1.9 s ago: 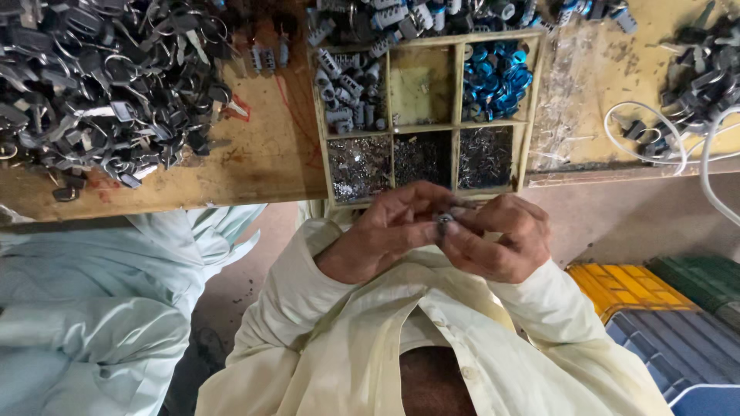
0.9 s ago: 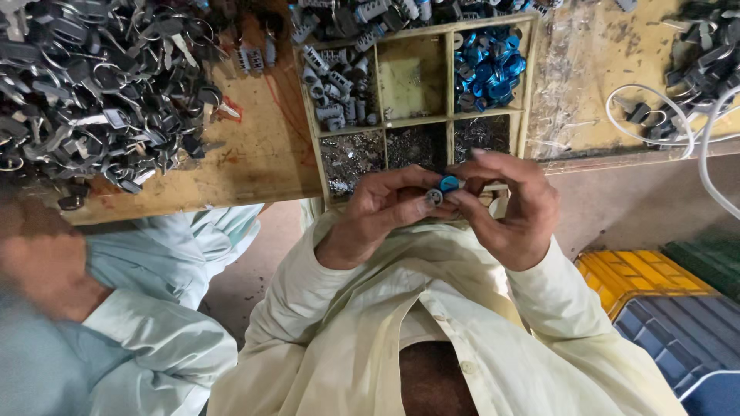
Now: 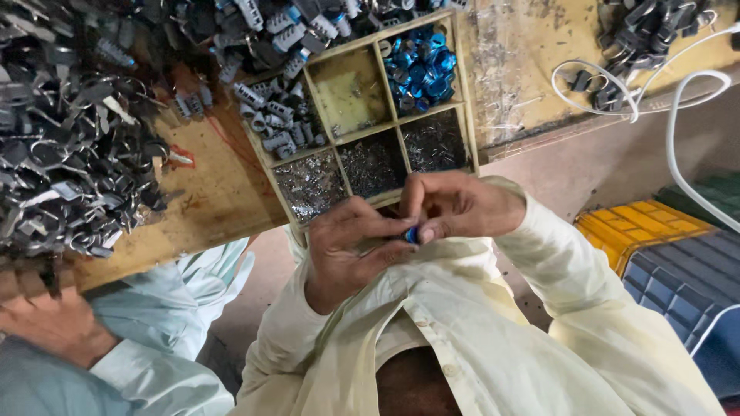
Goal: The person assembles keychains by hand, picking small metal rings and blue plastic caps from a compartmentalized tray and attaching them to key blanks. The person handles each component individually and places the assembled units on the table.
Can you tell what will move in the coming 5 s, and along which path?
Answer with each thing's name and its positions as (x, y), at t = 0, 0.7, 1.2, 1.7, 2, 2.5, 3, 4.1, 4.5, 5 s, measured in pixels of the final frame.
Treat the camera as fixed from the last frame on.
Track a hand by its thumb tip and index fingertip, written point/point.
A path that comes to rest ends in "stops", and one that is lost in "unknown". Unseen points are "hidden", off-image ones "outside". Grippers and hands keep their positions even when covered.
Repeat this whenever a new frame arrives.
grey lock cylinder: (407, 235) (399, 216) (373, 227) (477, 91) (469, 86) stops
black-headed keys on a ring: hidden (469, 181) (402, 213) (510, 102) (498, 102) (480, 100) stops
grey lock cylinder: hidden hidden hidden (299, 240) (296, 244) (291, 251) (286, 259) (380, 211) (384, 216) (335, 244)
left hand: (411, 249)/(405, 220) (396, 230)/(399, 205) (365, 249)/(367, 223) (323, 247)/(304, 223) (312, 229)/(304, 224) (309, 231)/(300, 226) (308, 252)/(299, 235) (353, 245)/(361, 222) (358, 251)/(361, 229) (355, 259)/(361, 225)
right hand: (422, 222)/(417, 216) (474, 183)/(466, 172) (398, 235)/(375, 228) (481, 141)/(488, 128) (425, 161)/(426, 153) (352, 212)/(347, 200) (365, 212)/(354, 197) (401, 198)/(397, 189) (404, 203)/(401, 194) (414, 189)/(412, 174)

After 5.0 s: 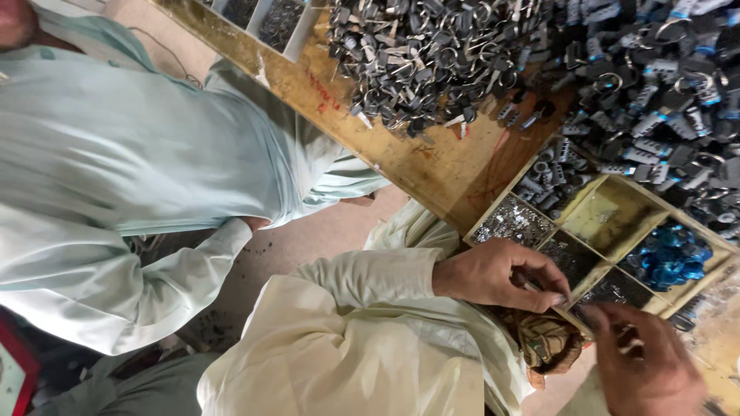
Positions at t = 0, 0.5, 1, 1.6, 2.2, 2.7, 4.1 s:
grey lock cylinder: (534, 283) (579, 306) (594, 330) (613, 318) (604, 303) (546, 278) (579, 306)
left hand: (550, 308)/(562, 295) (560, 318)/(573, 301) (584, 342)/(598, 321) (601, 309)/(622, 314) (593, 298)/(606, 296) (533, 284)/(540, 276) (562, 302)/(559, 289)
right hand: (593, 319)/(606, 310) (602, 320)/(610, 317) (608, 340)/(625, 334) (613, 326)/(631, 332) (607, 311)/(629, 316) (559, 299)/(566, 286) (580, 316)/(596, 301)

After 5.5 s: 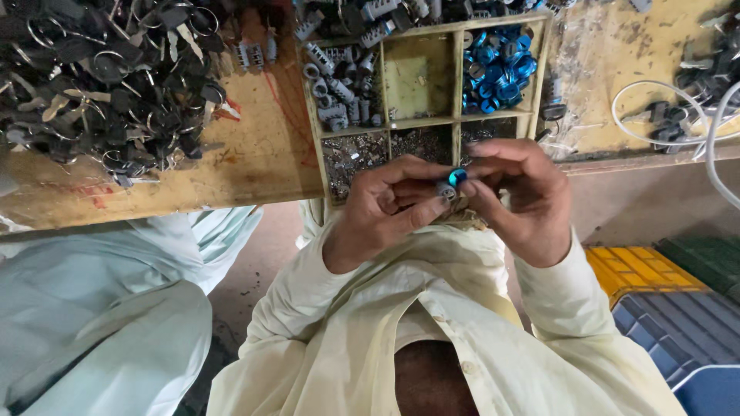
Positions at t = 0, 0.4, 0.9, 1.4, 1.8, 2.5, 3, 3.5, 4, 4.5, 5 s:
grey lock cylinder: (554, 92) (554, 92) (554, 92) (554, 92) (515, 124) (440, 183) hidden hidden hidden hidden hidden
blue cap: (554, 104) (554, 104) (554, 104) (554, 104) (515, 135) (441, 194) hidden hidden hidden hidden hidden
black-headed keys on a ring: (554, 113) (554, 113) (554, 113) (565, 127) (482, 212) (443, 219) hidden hidden hidden hidden hidden
grey lock cylinder: (447, 193) (449, 182) (447, 226) (444, 205) (419, 210) (408, 236) hidden hidden hidden hidden hidden
blue cap: (458, 178) (467, 186) (453, 227) (458, 208) (433, 210) hidden hidden hidden hidden hidden hidden
grey lock cylinder: hidden hidden hidden hidden hidden hidden (374, 193) (358, 208) (358, 217) (405, 201) (423, 203)
left hand: (437, 206)/(447, 170) (438, 201)/(445, 167) (446, 244)/(450, 216) (447, 216)/(454, 195) (425, 223)/(431, 202) (416, 247)/(417, 217) (386, 198)/(378, 179) (382, 210)/(368, 196) (379, 224)/(376, 208) (386, 219)/(384, 200) (405, 222)/(414, 204)
right hand: (462, 183)/(469, 157) (471, 189)/(476, 176) (461, 228)/(466, 218) (575, 148)/(589, 129) (483, 221)/(491, 203) (445, 252)/(440, 241) (462, 168)/(464, 142) (420, 185)/(422, 171) (410, 196)/(399, 178) (428, 194)/(428, 180) (443, 200)/(441, 194)

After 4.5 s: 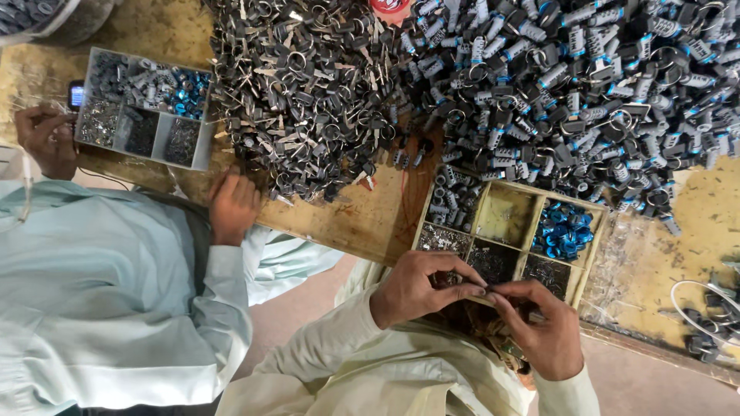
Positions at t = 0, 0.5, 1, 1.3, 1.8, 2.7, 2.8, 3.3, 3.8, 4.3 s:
grey lock cylinder: (486, 294) (494, 305) (492, 308) (492, 303) (505, 305) (549, 319) (554, 309) (544, 300) (530, 292) (475, 285)
left hand: (477, 292)/(479, 280) (486, 304)/(494, 297) (480, 315)/(489, 302) (485, 309)/(490, 298) (498, 307)/(498, 293) (544, 326)/(547, 309) (549, 325)/(553, 306) (534, 289)/(545, 297) (520, 289)/(528, 290) (466, 290)/(475, 288)
right hand: (499, 301)/(501, 291) (505, 316)/(504, 310) (496, 319)/(502, 311) (501, 315)/(507, 304) (522, 309)/(529, 301) (549, 325)/(558, 307) (565, 322)/(573, 307) (552, 304)/(568, 302) (536, 302)/(550, 297) (485, 303)/(488, 287)

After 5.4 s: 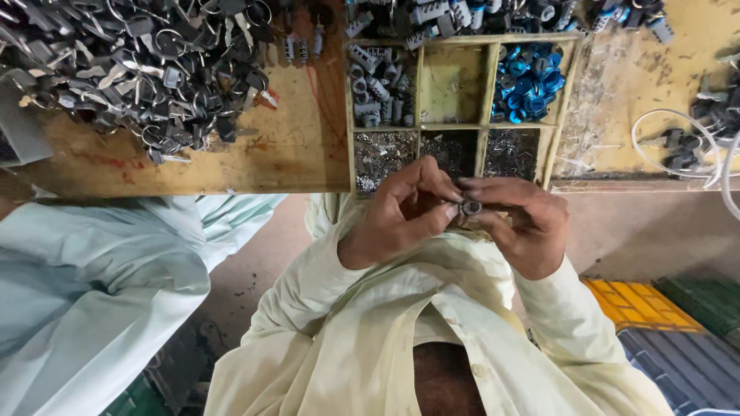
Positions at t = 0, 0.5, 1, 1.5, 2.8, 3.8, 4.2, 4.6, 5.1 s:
grey lock cylinder: (472, 208) (442, 192) (467, 228) (454, 202) (471, 198) (467, 195) (478, 226) (498, 206) (491, 200)
blue cap: hidden hidden hidden hidden (484, 184) (484, 215) (484, 226) (507, 206) (501, 198)
left hand: (451, 211)/(444, 204) (442, 202)/(424, 187) (446, 232)/(472, 204) (446, 221)/(452, 196) (461, 212)/(471, 189) (459, 221)/(468, 183) (461, 261)/(467, 239) (491, 225)/(494, 200) (490, 219)/(491, 196)
right hand: (473, 214)/(480, 193) (467, 204)/(456, 185) (460, 231)/(472, 235) (521, 113)/(531, 105) (482, 198)/(505, 182) (495, 199)/(489, 183) (491, 207)/(499, 195) (534, 152)/(543, 142) (539, 156)/(543, 145)

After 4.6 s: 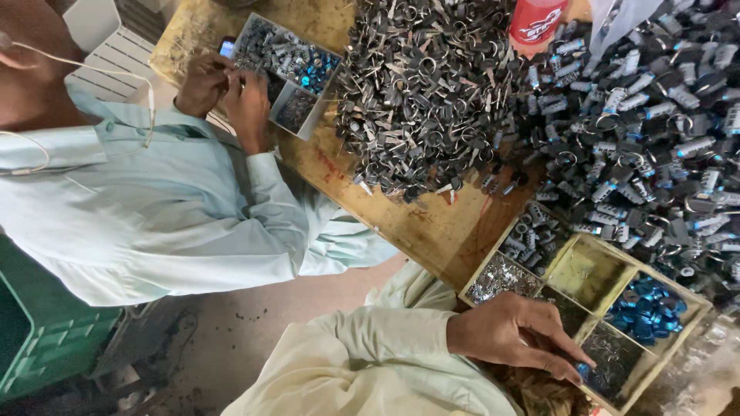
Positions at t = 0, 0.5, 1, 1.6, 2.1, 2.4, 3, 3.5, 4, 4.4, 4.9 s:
grey lock cylinder: (575, 366) (572, 356) (574, 354) (579, 359) (580, 369) (577, 342) (572, 352) (553, 347) (565, 363) (578, 368) outside
blue cap: (583, 371) (582, 361) (584, 360) (591, 364) (588, 370) (585, 366) (578, 356) hidden hidden hidden hidden
black-headed keys on a ring: hidden hidden hidden (616, 403) (601, 369) (587, 356) (591, 365) (570, 360) (585, 367) (600, 381) outside
left hand: (561, 376)/(574, 360) (563, 370)/(574, 354) (564, 366)/(579, 353) (570, 366)/(585, 362) (565, 371)/(577, 364) (564, 340)/(581, 343) (555, 359)/(563, 344) (544, 359)/(551, 342) (545, 358)/(556, 359) (568, 360)/(578, 363) (553, 338)/(560, 317)
right hand: (602, 380)/(615, 377) (604, 388)/(613, 381) (604, 387)/(611, 376) (599, 385)/(603, 370) (623, 378)/(625, 366) (593, 367)/(595, 340) (592, 370)/(597, 356) (584, 373)/(581, 351) (587, 363)/(592, 353) (594, 374)/(603, 372) outside/(731, 415)

